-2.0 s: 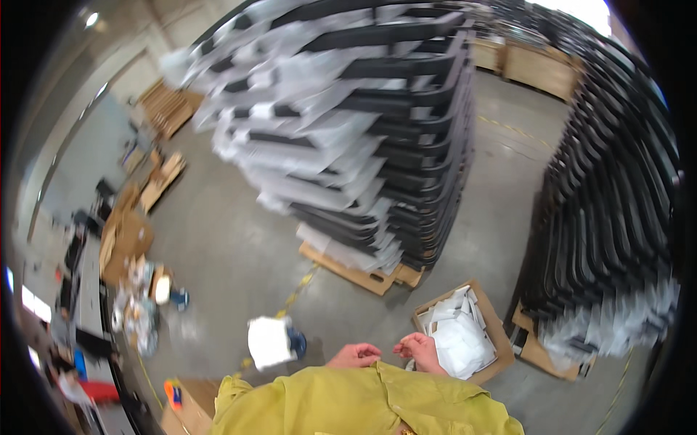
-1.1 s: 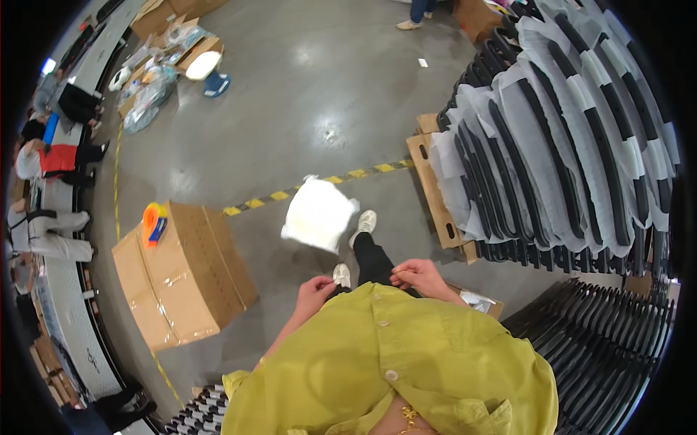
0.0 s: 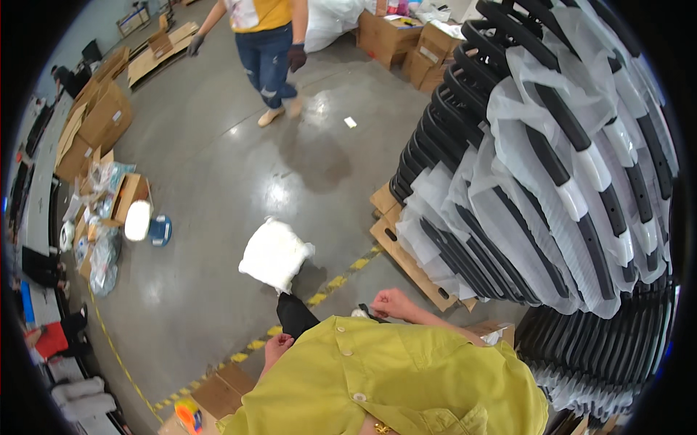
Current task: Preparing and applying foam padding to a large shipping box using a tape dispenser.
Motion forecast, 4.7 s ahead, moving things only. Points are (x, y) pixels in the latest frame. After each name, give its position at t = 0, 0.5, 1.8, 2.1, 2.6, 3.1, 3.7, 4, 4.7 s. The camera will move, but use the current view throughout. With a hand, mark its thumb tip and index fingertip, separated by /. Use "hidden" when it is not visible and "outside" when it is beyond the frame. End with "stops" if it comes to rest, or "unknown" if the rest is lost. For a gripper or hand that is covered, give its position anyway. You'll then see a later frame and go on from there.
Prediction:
open cardboard box of foam sheets: (492, 335) (492, 335) (492, 335) (492, 335) (492, 335) (492, 335) (470, 364) (448, 366) (380, 317)
left hand: (290, 339)/(288, 338) (249, 305)/(248, 306) (330, 248)/(330, 246) (363, 286)/(364, 283) (408, 306)/(406, 301) (320, 324)/(313, 318) (305, 378)/(300, 377) (310, 359)/(305, 358) (292, 348)/(277, 342)
right hand: (371, 305)/(376, 310) (358, 282)/(360, 289) (342, 366)/(333, 368) (353, 376)/(349, 374) (385, 402)/(377, 400) (448, 375)/(437, 377) (443, 382)/(442, 381) (429, 403)/(428, 403) (399, 365)/(398, 364)

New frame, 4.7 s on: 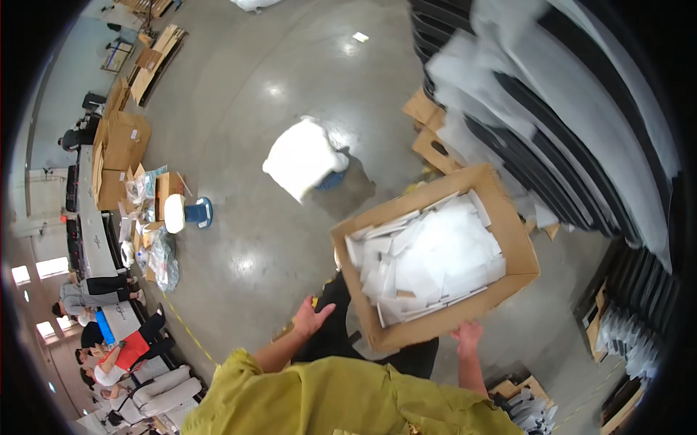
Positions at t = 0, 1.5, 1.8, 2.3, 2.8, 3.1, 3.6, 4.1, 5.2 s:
blue stool with white padded seat: (305, 160) (397, 219) (387, 276) (341, 284) (344, 288) (348, 268) (376, 270) stops
open cardboard box of foam sheets: (433, 259) (286, 167) stops
large taped cardboard box: (302, 410) (302, 410) (302, 410) (302, 410) (302, 410) (302, 410) (302, 410) (296, 388) (318, 411)
left hand: (327, 309)/(312, 303) (256, 242)/(255, 240) (278, 262)/(277, 257) (314, 252)/(312, 238) (345, 206)/(348, 193) (374, 198)/(377, 187) (441, 247)/(455, 242) (420, 404)/(430, 412) (345, 390)/(354, 395)
right hand: (461, 322)/(460, 320) (402, 211)/(413, 208) (409, 268)/(418, 260) (376, 296)/(382, 287) (356, 307)/(358, 301) (359, 288)/(359, 286) (377, 413)/(381, 421) (232, 351)/(239, 350) (242, 404)/(241, 400)

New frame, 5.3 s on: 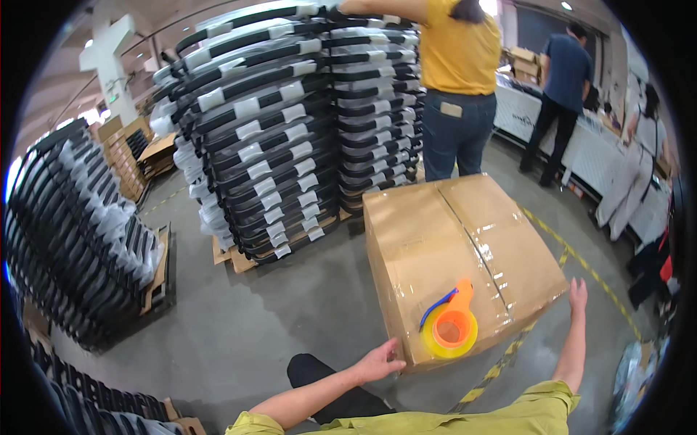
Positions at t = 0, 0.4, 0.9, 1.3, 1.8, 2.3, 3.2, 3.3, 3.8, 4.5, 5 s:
blue stool with white padded seat: (377, 412) (377, 412) (377, 412) (377, 412) (377, 412) (377, 412) (377, 412) (377, 412) outside (402, 411) outside
large taped cardboard box: (460, 266) (454, 262) (426, 278) (402, 275) (278, 280) (235, 314) (194, 376) (196, 374) stops
left hand: (404, 364)/(398, 339) (408, 369)/(397, 342) (335, 337)/(329, 321) (311, 307)/(311, 299) (209, 339)/(209, 334) (180, 387)/(181, 381) outside outside outside outside outside
right hand: (572, 274)/(574, 275) (557, 288)/(559, 293) (537, 332)/(534, 335) (509, 304)/(501, 304) (376, 262)/(379, 264) (311, 275)/(320, 277) (229, 306)/(249, 289) (227, 302)/(247, 286) outside (408, 412)/(408, 412) (232, 280)/(233, 270)

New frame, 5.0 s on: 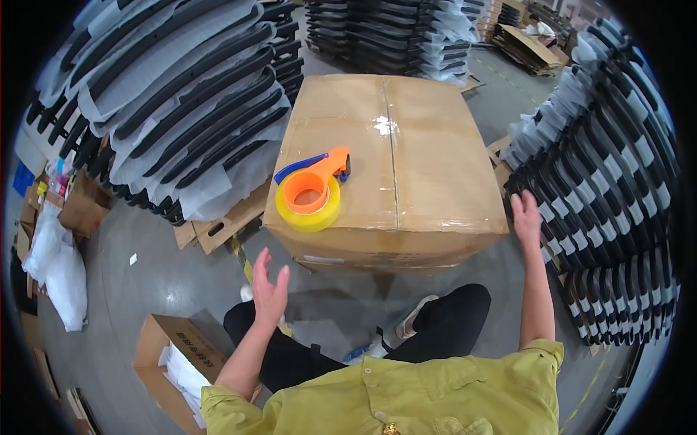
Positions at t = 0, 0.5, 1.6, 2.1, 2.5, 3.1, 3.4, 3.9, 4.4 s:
large taped cardboard box: (387, 169) (338, 205) (275, 237) (274, 230) (283, 231) stops
left hand: (287, 271)/(266, 250) (191, 210)/(203, 210) (196, 356)/(205, 345) (198, 347)/(201, 333) (234, 332)/(218, 306) (220, 332)/(221, 334) (216, 323)/(213, 316) (244, 316)/(245, 308) (227, 346)/(228, 342)
right hand: (515, 196)/(521, 193) (376, 330)/(379, 326) (402, 180)/(396, 196) (407, 172)/(409, 167) (302, 324)/(239, 290) (251, 305)/(227, 269) (229, 320)/(176, 295) (259, 358)/(203, 316) (288, 268)/(262, 236)

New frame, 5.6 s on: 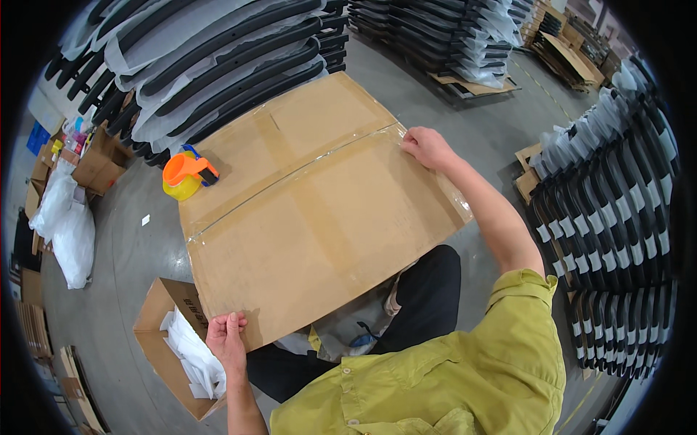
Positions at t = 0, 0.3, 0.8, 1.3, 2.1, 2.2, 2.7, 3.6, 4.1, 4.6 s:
strip of clear packing tape: (407, 139) (408, 137) (391, 129) (385, 87) (383, 158) (371, 181) hidden hidden hidden hidden
left hand: (232, 313)/(233, 318) (260, 291)/(257, 284) (341, 232)/(332, 231) (346, 233)/(341, 222) (317, 207)/(315, 189) (335, 203)/(346, 184) (283, 211)/(303, 199) (275, 269)/(276, 280) (239, 285)/(228, 246) (201, 316)/(203, 253)
right hand: (408, 142)/(410, 142) (411, 140)/(411, 141) (402, 128)/(402, 129) (396, 74)/(399, 75) (388, 150)/(391, 159) (366, 183)/(372, 190) (310, 263)/(294, 245) (257, 297)/(231, 268) (230, 305)/(190, 282) (195, 339)/(176, 290)

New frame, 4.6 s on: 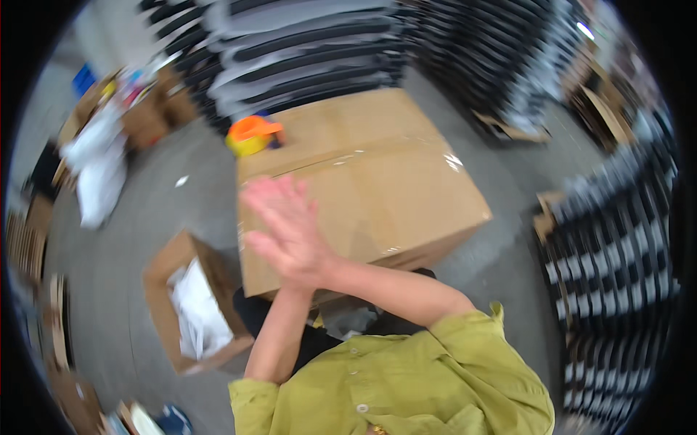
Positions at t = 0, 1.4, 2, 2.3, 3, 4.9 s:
left hand: (269, 218)/(283, 176) (295, 263)/(307, 238) (234, 302)/(222, 283) (311, 332)/(317, 322) (217, 215)/(210, 218) (201, 203)/(201, 205)
right hand: (249, 241)/(249, 195) (288, 242)/(271, 213) (310, 242)/(305, 236) (333, 263)/(327, 257) (393, 195)/(394, 189) outside/(219, 431)

